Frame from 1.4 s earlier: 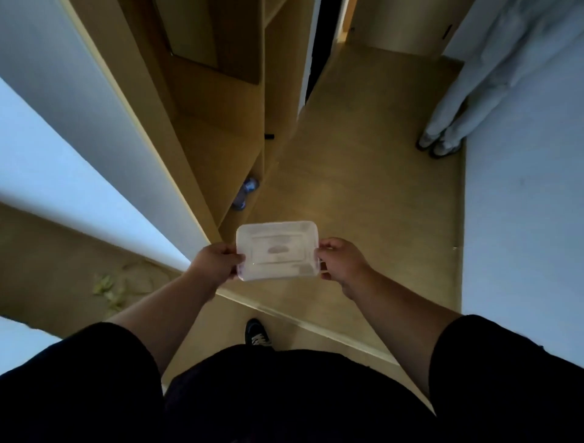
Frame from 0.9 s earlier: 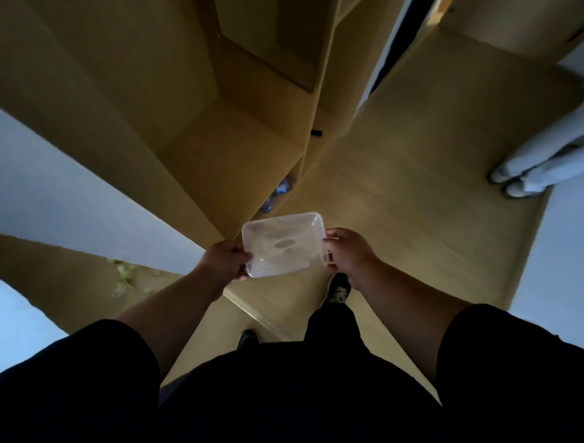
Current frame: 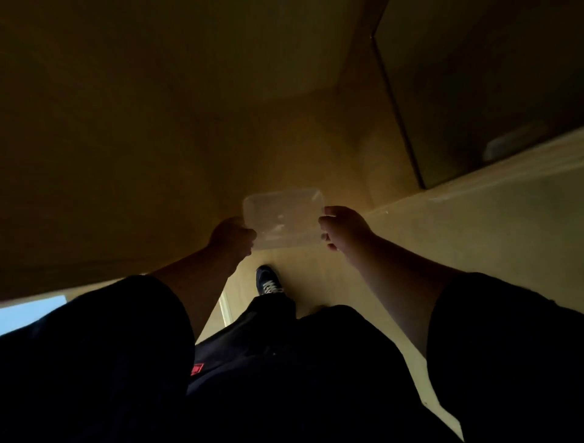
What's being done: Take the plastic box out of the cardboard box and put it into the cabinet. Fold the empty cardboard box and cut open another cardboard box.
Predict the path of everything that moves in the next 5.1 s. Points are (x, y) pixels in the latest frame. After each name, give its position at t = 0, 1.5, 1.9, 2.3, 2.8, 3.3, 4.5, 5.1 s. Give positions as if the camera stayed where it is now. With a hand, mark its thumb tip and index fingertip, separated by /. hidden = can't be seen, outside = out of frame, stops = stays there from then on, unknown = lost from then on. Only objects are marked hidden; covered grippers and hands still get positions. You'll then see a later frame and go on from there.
clear plastic box: (285, 218) hidden hidden (224, 127) (224, 127) (224, 127) hidden hidden

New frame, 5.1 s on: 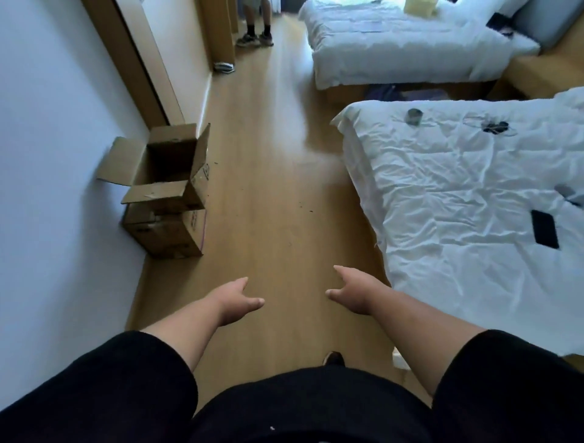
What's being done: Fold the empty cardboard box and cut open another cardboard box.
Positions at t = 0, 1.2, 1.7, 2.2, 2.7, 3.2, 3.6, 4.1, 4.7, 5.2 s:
small empty cardboard box: (167, 171) (167, 171) (167, 171) (167, 171) (167, 171) (175, 172) (172, 167) (178, 151) (212, 112) (221, 130)
left hand: (264, 298)/(245, 275) (189, 150)/(174, 152) (182, 137)/(169, 151) (174, 149)/(168, 160) (169, 172)/(167, 184) (162, 186)/(160, 197) (159, 181)/(159, 184) (158, 147)/(163, 149) (197, 104)/(198, 103) (214, 126)/(217, 128)
right hand: (326, 289)/(336, 262) (220, 125)/(223, 117) (202, 99)/(200, 98) (184, 115)/(184, 116) (177, 120)/(174, 119) (190, 127)/(188, 125) (181, 121)/(183, 121) (191, 108)/(192, 113) (224, 73)/(224, 78) (227, 93)/(228, 96)

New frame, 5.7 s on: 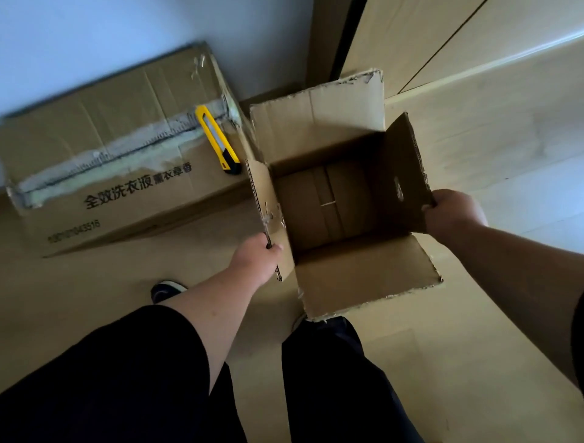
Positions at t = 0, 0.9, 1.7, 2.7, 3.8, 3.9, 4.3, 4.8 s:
small empty cardboard box: (336, 199) (333, 199) (356, 198) (356, 198) hidden hidden hidden hidden
yellow utility knife: (218, 140) (218, 140) (218, 140) (170, 132) (55, 202) (47, 204) (38, 203) (42, 215)
left hand: (278, 242)/(272, 255) (290, 244)/(280, 251) (100, 240)/(101, 221) (47, 197)/(55, 188) (13, 191)/(16, 186) (12, 192)/(18, 187) (8, 194)/(15, 183) (13, 196)/(12, 181)
right hand: (431, 208)/(429, 213) (409, 213)/(408, 201) (234, 185)/(241, 160) (167, 146)/(177, 144) (57, 210)/(42, 195) (49, 212)/(38, 206) (47, 218)/(32, 206) (49, 225)/(45, 226)

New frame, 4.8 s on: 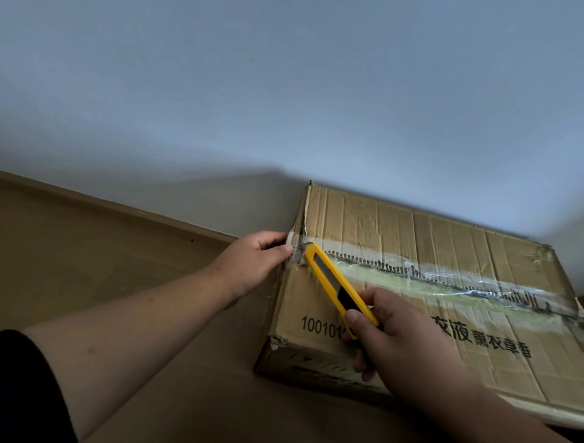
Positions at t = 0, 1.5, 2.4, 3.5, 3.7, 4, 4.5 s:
yellow utility knife: (341, 290) (319, 308) (331, 334) (352, 261) (361, 260) (360, 263) (372, 270)
left hand: (289, 245)/(292, 232) (294, 235)/(291, 224) (284, 218)/(293, 221) (312, 232)/(300, 213) (314, 232)/(301, 212) (311, 233)/(302, 213) (309, 233)/(302, 213)
right hand: (349, 309)/(345, 309) (311, 315)/(307, 290) (319, 348)/(342, 361) (354, 267)/(346, 249) (365, 264)/(356, 248) (367, 269)/(355, 251) (376, 278)/(365, 255)

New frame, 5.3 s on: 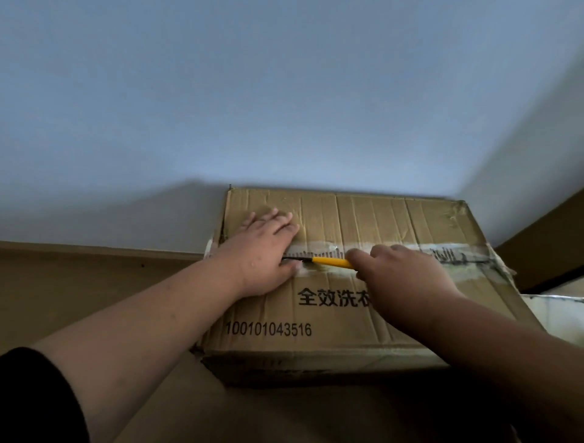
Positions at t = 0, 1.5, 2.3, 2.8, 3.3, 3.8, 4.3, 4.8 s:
yellow utility knife: (351, 265) (524, 279) (509, 282) (516, 281) (555, 278) (555, 283) (536, 284) (531, 277)
left hand: (303, 257)/(300, 216) (430, 258)/(425, 227) (433, 257)/(429, 230) (431, 255)/(435, 234) (424, 255)/(428, 230) (442, 252)/(468, 242) (443, 255)/(453, 244) (451, 255)/(463, 242)
right hand: (363, 270)/(342, 243) (542, 287)/(518, 261) (511, 294)/(530, 293) (512, 278)/(514, 265) (554, 276)/(560, 270) (555, 278)/(560, 299) (546, 276)/(526, 277) (543, 266)/(515, 260)

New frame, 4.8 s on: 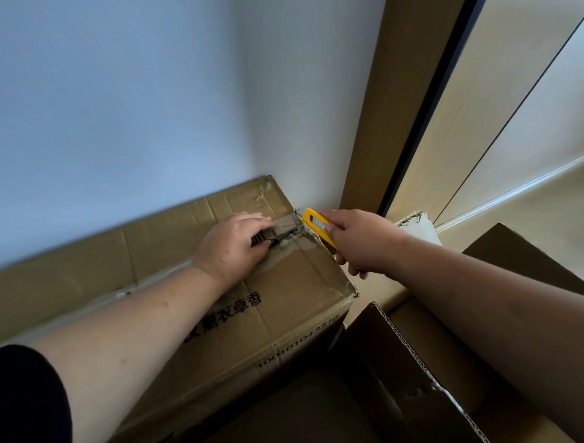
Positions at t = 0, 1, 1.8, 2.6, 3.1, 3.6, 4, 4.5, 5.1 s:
yellow utility knife: (327, 233) (337, 242) (338, 238) (338, 247) (366, 242) (334, 253) (288, 262) (115, 282) outside
left hand: (264, 240)/(272, 222) (273, 248)/(263, 257) (288, 224)/(258, 248) (287, 228)/(257, 250) (290, 231)/(265, 254) (272, 244)/(268, 250) (219, 257)/(216, 271) (103, 291)/(116, 298) outside
right hand: (327, 221)/(314, 221) (335, 234)/(322, 226) (341, 232)/(330, 223) (339, 236)/(338, 249) (365, 233)/(348, 226) (335, 246)/(315, 235) (295, 275)/(273, 223) (111, 279)/(119, 288) outside

